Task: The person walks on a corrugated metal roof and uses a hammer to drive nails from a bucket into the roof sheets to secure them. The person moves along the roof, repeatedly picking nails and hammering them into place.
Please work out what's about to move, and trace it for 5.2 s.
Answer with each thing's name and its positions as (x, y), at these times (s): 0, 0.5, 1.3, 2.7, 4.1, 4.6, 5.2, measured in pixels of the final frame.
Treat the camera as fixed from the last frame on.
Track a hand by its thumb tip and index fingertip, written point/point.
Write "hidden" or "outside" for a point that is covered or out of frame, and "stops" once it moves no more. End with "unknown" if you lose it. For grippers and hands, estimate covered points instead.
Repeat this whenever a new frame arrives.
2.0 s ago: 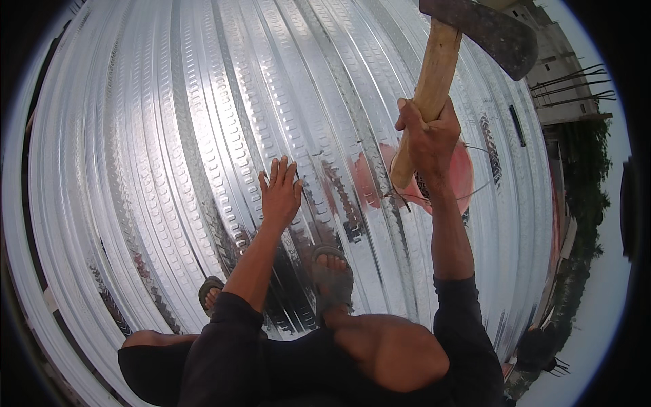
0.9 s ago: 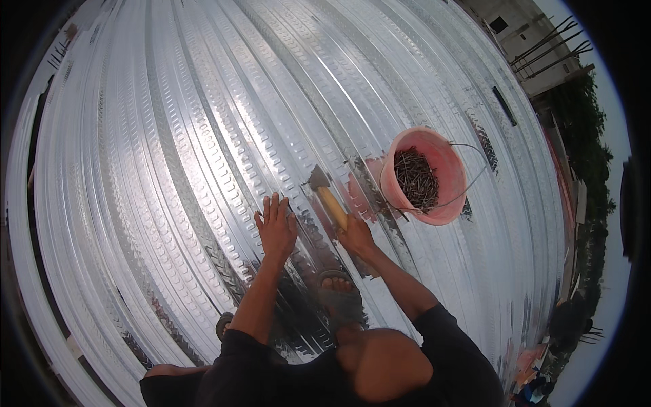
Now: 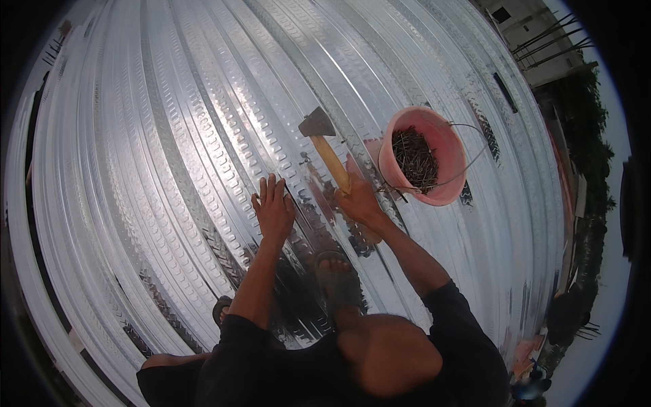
wooden-handled hatchet: (325, 151) (333, 171) (342, 200) (351, 244) (354, 236) (343, 239) (342, 239)
left hand: (289, 200)/(284, 183) (291, 197)/(286, 180) (287, 201)/(284, 185) (422, 156)/(416, 155) (311, 116)/(314, 118) (408, 150)/(404, 152) (407, 158)/(408, 157)
right hand: (341, 190)/(348, 181) (347, 194)/(357, 181) (354, 237)/(362, 229) (353, 270)/(354, 268) (356, 268)/(359, 264) (347, 268)/(348, 263) (342, 269)/(344, 263)

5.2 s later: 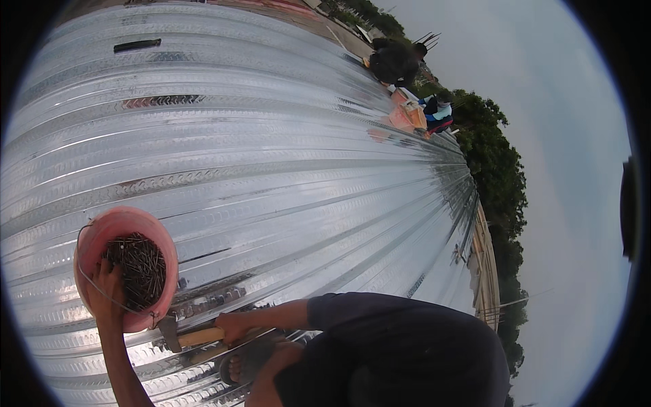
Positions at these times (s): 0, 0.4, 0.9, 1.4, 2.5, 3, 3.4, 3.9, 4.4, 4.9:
wooden-handled hatchet: (197, 337) (195, 320) (183, 331) (143, 405) outside outside outside outside outside outside
steel nail: hidden hidden outside outside outside outside outside outside outside (163, 406)
left hand: (114, 278)/(113, 271) (75, 303)/(69, 291) outside outside outside outside outside outside outside outside
right hand: (227, 344)/(222, 337) (223, 333)/(219, 328) (214, 338)/(211, 328) outside outside outside outside outside outside/(184, 406) outside

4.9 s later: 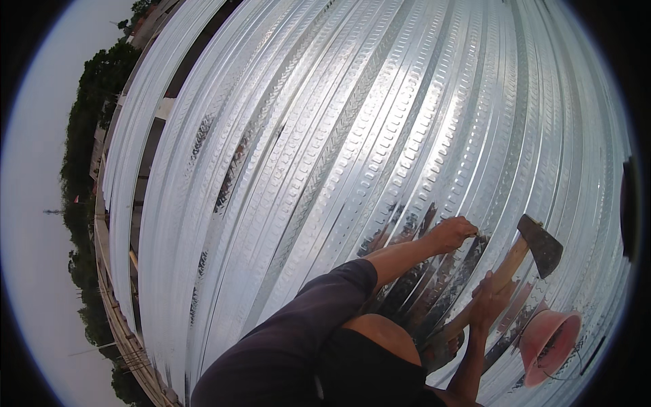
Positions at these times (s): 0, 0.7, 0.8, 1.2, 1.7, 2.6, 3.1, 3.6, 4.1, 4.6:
wooden-handled hatchet: (515, 256) (541, 287) (476, 264) (543, 255) (597, 284) (482, 251) (477, 255) hidden (518, 244) (464, 254)
steel nail: (476, 235) (474, 231) (472, 232) (471, 223) (470, 231) (475, 227) hidden hidden hidden hidden
left hand: (466, 235)/(473, 232) (465, 231)/(473, 227) (467, 230)/(476, 228) (469, 224)/(469, 223) (466, 231)/(471, 227) (465, 229)/(472, 228) (438, 228)/(447, 219) (421, 220)/(430, 203) (425, 222)/(433, 208) (428, 223)/(436, 209)
right hand: (489, 274)/(492, 274) (505, 289)/(516, 284) (467, 283)/(477, 282) (509, 272)/(519, 271) (546, 279)/(552, 276) (465, 275)/(476, 273) (464, 276)/(472, 279) unknown

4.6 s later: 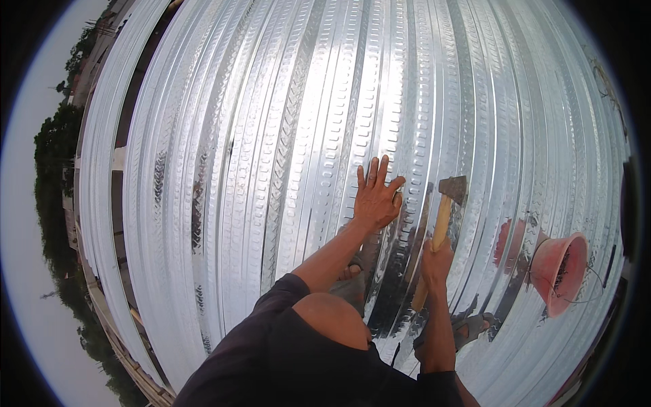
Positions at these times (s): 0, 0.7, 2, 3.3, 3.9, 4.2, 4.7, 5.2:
wooden-handled hatchet: (444, 214) (450, 209) (520, 185) (564, 274) (453, 259) (477, 184) (458, 222) (475, 190)
right hand: (430, 239)/(439, 237) (435, 234)/(445, 234) (483, 210)/(494, 210) (514, 243)/(513, 229) (483, 243)/(486, 236) (498, 192)/(502, 186) (484, 221)/(488, 214) (486, 222)/(492, 216)

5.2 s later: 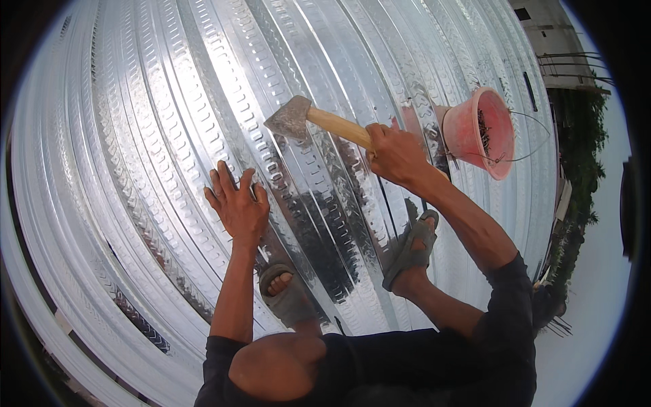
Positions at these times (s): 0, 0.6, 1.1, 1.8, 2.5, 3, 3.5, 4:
wooden-handled hatchet: (331, 123) (336, 123) (325, 133) (465, 184) (323, 172) (325, 166) (338, 163) (444, 191)
right hand: (363, 147)/(367, 136) (322, 167)/(334, 162) (320, 173)/(332, 171) (351, 186)/(355, 173) (321, 182)/(334, 184) (329, 183)/(338, 182) (336, 186)/(345, 182) (369, 185)/(372, 171)

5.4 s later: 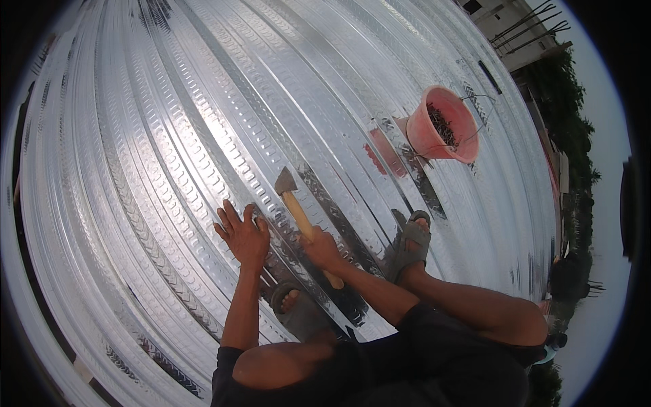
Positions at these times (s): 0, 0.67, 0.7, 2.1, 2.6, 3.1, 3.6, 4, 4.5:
wooden-handled hatchet: (295, 209) (412, 70) (432, 61) (453, 173) (407, 157) (422, 164) (415, 159) (416, 170) (384, 138)
pink bucket of nails: (444, 125) (444, 125) (444, 125) (441, 122) (381, 103) (319, 106) (305, 113) stops
left hand: (257, 222)/(248, 208) (233, 215)/(225, 201) (231, 211)/(224, 197) (460, 89)/(461, 99) (413, 35)/(421, 51) (348, 45)/(353, 60) (415, 157)/(412, 138) (391, 134)/(382, 141) (389, 239)/(384, 236)
right hand: (299, 239)/(312, 236) (430, 112)/(436, 95) (453, 104)/(459, 87) (447, 189)/(446, 193) (411, 180)/(414, 176) (422, 185)/(423, 186) (412, 179)/(414, 181) (415, 189)/(416, 190) (392, 161)/(397, 158)

